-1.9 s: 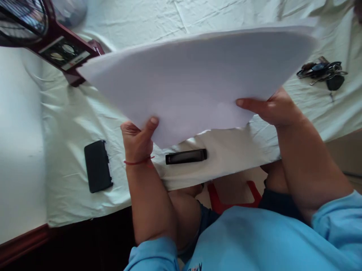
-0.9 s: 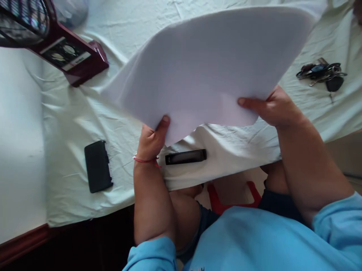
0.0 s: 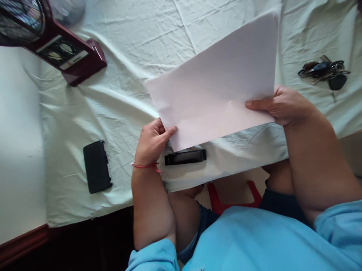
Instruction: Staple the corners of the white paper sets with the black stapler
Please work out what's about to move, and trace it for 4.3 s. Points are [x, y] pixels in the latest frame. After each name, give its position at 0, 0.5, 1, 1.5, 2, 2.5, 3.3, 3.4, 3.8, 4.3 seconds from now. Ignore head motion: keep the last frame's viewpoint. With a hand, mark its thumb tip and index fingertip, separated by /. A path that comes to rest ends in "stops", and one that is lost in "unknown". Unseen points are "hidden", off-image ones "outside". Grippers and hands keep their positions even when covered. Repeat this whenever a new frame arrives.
stack of white paper sheets: [218, 90] [225, 93] [228, 96] [233, 94] [237, 93] [239, 94] [235, 91] [235, 92] [243, 91] [244, 93]
black stapler: [186, 157] [186, 157] [184, 155] [179, 152] [176, 152] [176, 151] [178, 152] stops
left hand: [180, 126]/[176, 122] [181, 136]/[169, 124] [193, 159]/[190, 152] [189, 155]/[186, 148] [185, 154]/[181, 148] [184, 155]/[182, 147] [185, 156]/[183, 147] [185, 156]/[183, 147] [187, 157]/[187, 142] [191, 158]/[191, 149]
right hand: [242, 106]/[243, 98] [247, 108]/[248, 102] [250, 109]/[251, 107] [255, 108]/[256, 103] [259, 108]/[260, 102] [261, 108]/[262, 102] [257, 108]/[259, 103] [258, 108]/[259, 102] [265, 107]/[267, 100] [264, 109]/[267, 100]

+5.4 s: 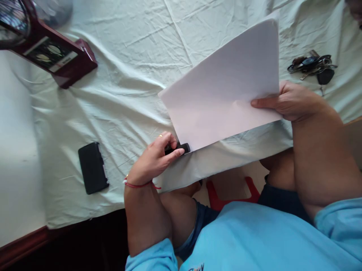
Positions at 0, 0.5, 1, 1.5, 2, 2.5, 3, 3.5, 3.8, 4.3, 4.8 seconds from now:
stack of white paper sheets: [225, 90] [228, 57] [203, 73] [205, 75] [203, 75] [201, 76] [198, 72] [199, 72] [196, 68] [192, 78] [199, 81]
left hand: [183, 148]/[174, 150] [162, 127]/[159, 135] [163, 122]/[158, 126] [162, 122]/[152, 133] [152, 118]/[148, 125] [155, 118]/[150, 126] [146, 116]/[153, 128] [152, 119]/[146, 127] [142, 115]/[144, 128] [148, 117]/[143, 127] [143, 116]/[147, 124]
right hand: [247, 105]/[247, 99] [248, 83]/[256, 73] [229, 91]/[234, 84] [231, 90]/[236, 82] [230, 92]/[234, 82] [228, 91]/[233, 84] [226, 91]/[232, 84] [228, 88]/[233, 81] [228, 83]/[234, 79] [226, 87]/[231, 83] [228, 77]/[235, 83]

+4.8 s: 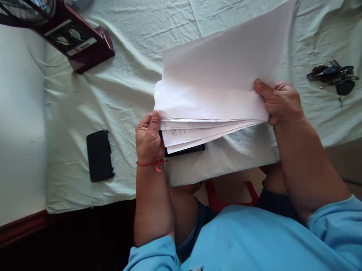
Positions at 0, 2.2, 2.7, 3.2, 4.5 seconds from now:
stack of white paper sheets: [221, 80] [209, 99] [210, 81] [209, 99] [211, 68]
left hand: [162, 108]/[163, 118] [156, 101]/[161, 118] [172, 113]/[159, 110] [158, 112]/[150, 113] [173, 110]/[172, 115]
right hand: [249, 79]/[253, 86] [246, 97]/[259, 91] [240, 106]/[247, 94] [246, 100]/[250, 90] [240, 102]/[245, 98]

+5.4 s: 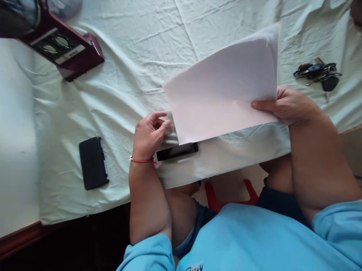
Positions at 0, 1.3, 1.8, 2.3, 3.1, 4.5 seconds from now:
stack of white paper sheets: [225, 90] [236, 95] [237, 95] [235, 74] [214, 83] [214, 77]
left hand: [171, 121]/[168, 116] [188, 149]/[187, 145] [189, 145]/[182, 148] [179, 136]/[172, 144] [168, 120]/[161, 139] [159, 117]/[156, 129]
right hand: [247, 106]/[250, 105] [258, 108]/[261, 107] [257, 107]/[260, 106] [256, 98]/[261, 88] [237, 92]/[242, 91] [237, 91]/[242, 86]

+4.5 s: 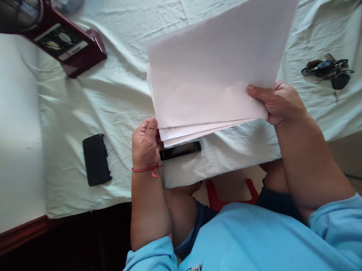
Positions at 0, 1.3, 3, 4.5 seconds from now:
stack of white paper sheets: [218, 74] [213, 70] [204, 84] [197, 76]
left hand: [162, 114]/[158, 127] [154, 112]/[160, 123] [141, 108]/[138, 110] [154, 111]/[149, 107]
right hand: [242, 88]/[247, 83] [241, 88]/[245, 83] [240, 104]/[245, 85] [253, 71]/[245, 84]

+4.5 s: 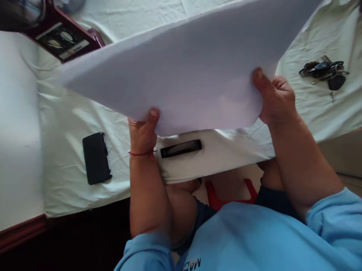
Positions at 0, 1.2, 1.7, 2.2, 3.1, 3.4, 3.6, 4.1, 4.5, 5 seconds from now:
stack of white paper sheets: [198, 75] [217, 81] [212, 74] [216, 81] [209, 53] [216, 66] [216, 66] [205, 84] [202, 55] [227, 97]
left hand: [155, 110]/[150, 106] [163, 121]/[151, 124] [166, 115]/[162, 114] [172, 117]/[167, 117] [158, 106]/[155, 114] [158, 104]/[157, 118] [152, 101]/[158, 107] [160, 102]/[164, 107] [154, 105]/[157, 106] unknown
right hand: [252, 71]/[244, 84] [235, 98]/[243, 83] [232, 102]/[238, 90] [239, 100]/[242, 93] [243, 94]/[249, 81] [240, 99]/[249, 84] [236, 100]/[241, 88] [237, 98]/[238, 89] [242, 96]/[249, 76] [239, 105]/[249, 95]

